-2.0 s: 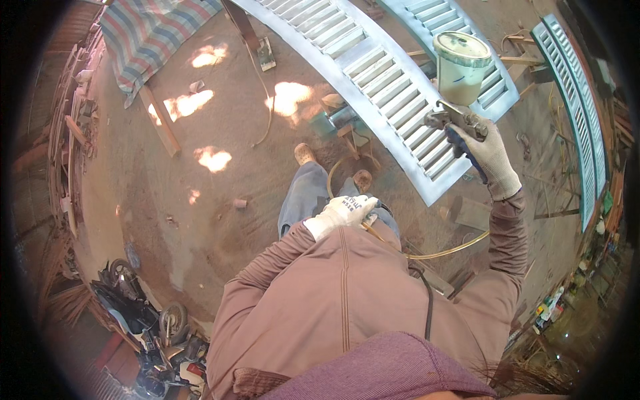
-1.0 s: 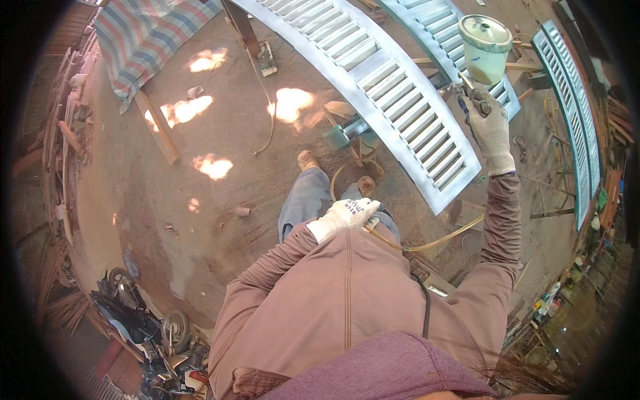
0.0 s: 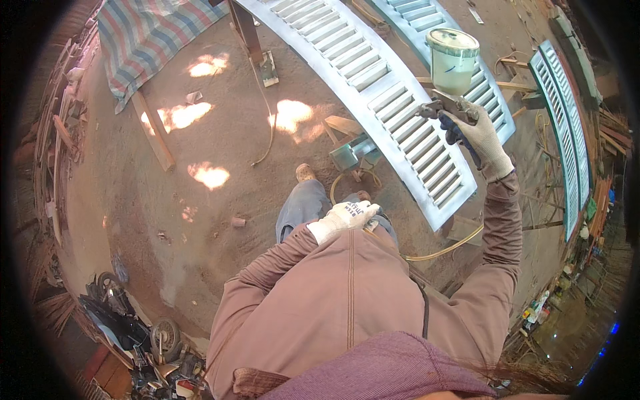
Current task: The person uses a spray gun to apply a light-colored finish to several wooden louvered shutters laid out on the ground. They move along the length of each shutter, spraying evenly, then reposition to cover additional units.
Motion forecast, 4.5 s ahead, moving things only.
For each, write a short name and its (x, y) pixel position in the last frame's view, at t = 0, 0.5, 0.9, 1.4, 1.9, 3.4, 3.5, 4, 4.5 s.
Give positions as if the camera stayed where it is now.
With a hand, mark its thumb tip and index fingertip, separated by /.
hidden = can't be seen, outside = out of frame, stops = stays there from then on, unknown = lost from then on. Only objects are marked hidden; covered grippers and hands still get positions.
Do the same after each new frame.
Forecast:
spray gun with paint cup: (450, 92) (449, 66) (453, 63) (464, 81) (521, 207) (460, 65) (440, 44) (465, 113) (464, 218)
yellow air hose: (436, 255) (420, 245) (403, 249) (400, 263) (409, 295) (315, 195) (312, 190) (331, 217) (348, 269)
left hand: (368, 225)/(375, 210) (361, 219)/(367, 203) (346, 220)/(358, 207) (352, 226)/(357, 211) (366, 230)/(371, 216) (267, 142)/(273, 139) (267, 140)/(274, 137) (281, 143)/(290, 136) (312, 199)/(323, 195)
right hand: (443, 113)/(441, 106) (433, 85)/(439, 78) (433, 74)/(441, 68) (452, 84)/(449, 87) (513, 202)/(512, 205) (438, 60)/(444, 66) (421, 43)/(425, 49) (447, 109)/(451, 109) (439, 227)/(453, 214)

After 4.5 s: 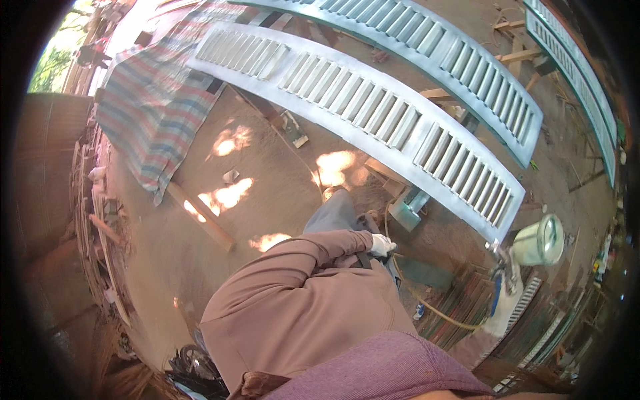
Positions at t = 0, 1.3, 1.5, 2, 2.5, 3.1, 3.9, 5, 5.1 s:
spray gun with paint cup: (520, 255) (365, 172) (346, 184) (258, 212) (242, 217) (200, 202) (184, 187) (193, 175) (191, 172)
yellow air hose: (430, 307) hidden hidden (326, 237) (317, 251) (269, 243) (240, 228) (265, 218) (262, 214)
left hand: (385, 257)/(393, 248) (365, 193)/(350, 170) (344, 196)/(326, 175) (261, 217)/(261, 209) (247, 229)/(249, 220) (207, 208)/(211, 202) (188, 193)/(192, 188) (198, 178)/(195, 174) (196, 177)/(192, 173)
right hand: (501, 271)/(511, 253) (352, 207)/(358, 179) (335, 227)/(345, 208) (294, 265)/(296, 253) (264, 269)/(268, 258) (217, 247)/(224, 237) (206, 227)/(208, 215) (264, 221)/(273, 214) (263, 220)/(272, 214)

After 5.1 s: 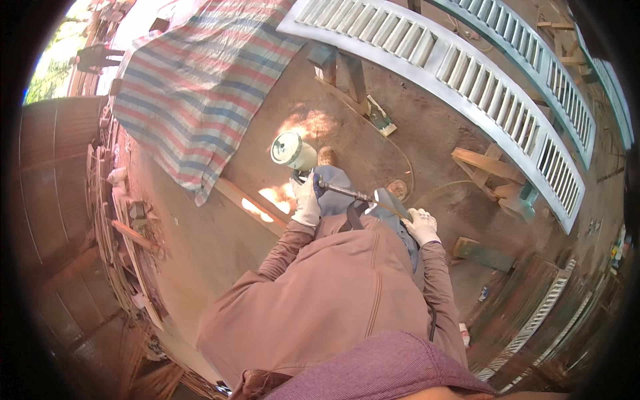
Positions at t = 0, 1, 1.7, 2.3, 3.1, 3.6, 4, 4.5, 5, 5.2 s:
spray gun with paint cup: (305, 166) (316, 146) (327, 147) (311, 124) (315, 134) (349, 148) (367, 133) (353, 121) (332, 143) (334, 138)
yellow air hose: (398, 213) (390, 199) (391, 201) (395, 184) (383, 194) (401, 198) (407, 193) (420, 194) (376, 217) (391, 212)
left hand: (316, 172)/(305, 167) (328, 177)/(314, 165) (332, 178)/(325, 162) (320, 160)/(311, 145) (320, 170)/(312, 157) (322, 194)/(321, 181) (317, 204)/(315, 193) (314, 216)/(310, 205) (325, 166)/(330, 169) (318, 162)/(325, 165)
right hand: (402, 220)/(409, 212) (328, 188)/(332, 181) (332, 195)/(333, 181) (320, 172)/(324, 161) (320, 180)/(324, 169) (352, 179)/(356, 178) (366, 156)/(369, 156) (359, 138)/(359, 139) (324, 177)/(326, 173) (330, 177)/(332, 167)

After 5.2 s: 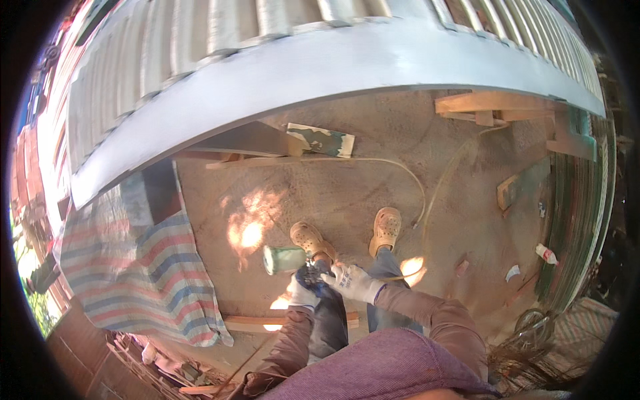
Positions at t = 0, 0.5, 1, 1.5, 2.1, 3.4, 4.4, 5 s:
spray gun with paint cup: (298, 263) (306, 227) (300, 183) (325, 190) stops
yellow air hose: (424, 245) (373, 234) (468, 164) stops
left hand: (301, 267)/(312, 264) (277, 232)/(283, 230) (287, 186)/(288, 189) (292, 201)/(295, 205) (350, 244)/(351, 245) (505, 243)/(499, 244) (518, 192)/(511, 192) (527, 195)/(523, 197)
right hand: (333, 285)/(324, 272) (316, 252)/(317, 244) (396, 245)/(412, 231) (367, 284)/(371, 275) (429, 317)/(428, 316) (444, 320)/(437, 317) (506, 288)/(502, 287) (535, 268)/(530, 266)

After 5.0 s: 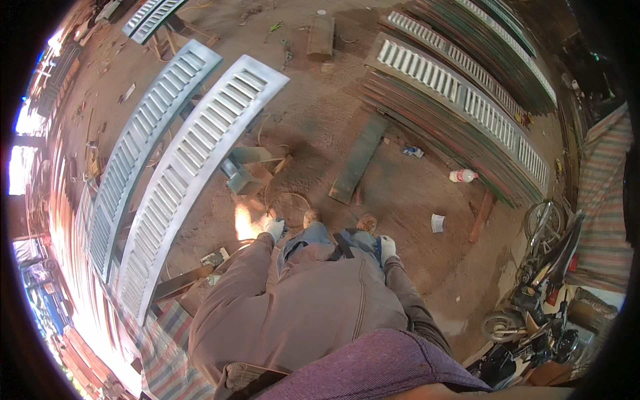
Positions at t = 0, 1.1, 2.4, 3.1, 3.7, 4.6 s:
left hand: (284, 220)/(285, 222) (309, 276)/(309, 277) (263, 292)/(274, 283) (246, 270)/(258, 262) (252, 265)/(262, 259) (271, 281)/(281, 274)
right hand: (377, 236)/(374, 237) (406, 210)/(409, 209) (315, 209)/(314, 208) (325, 196)/(327, 197) (333, 193)/(335, 191) (319, 192)/(322, 191)

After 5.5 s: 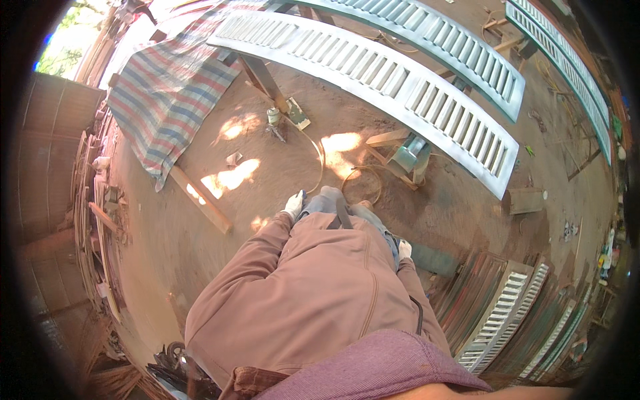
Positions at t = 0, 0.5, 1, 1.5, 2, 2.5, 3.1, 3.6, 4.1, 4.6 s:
left hand: (302, 189)/(307, 196) (294, 189)/(296, 195) (279, 184)/(284, 192) (256, 158)/(266, 168) (291, 113)/(293, 129) (295, 180)/(294, 178) (270, 196)/(271, 200) (257, 169)/(256, 169) (269, 134)/(276, 130) (267, 143)/(272, 141)
right hand: (396, 238)/(395, 239) (396, 235)/(395, 236) (385, 229)/(385, 230) (353, 186)/(354, 188) (326, 266)/(325, 267) (313, 271)/(313, 272) (349, 265)/(347, 264) (290, 228)/(292, 230) (347, 181)/(354, 175) (350, 177)/(357, 172)

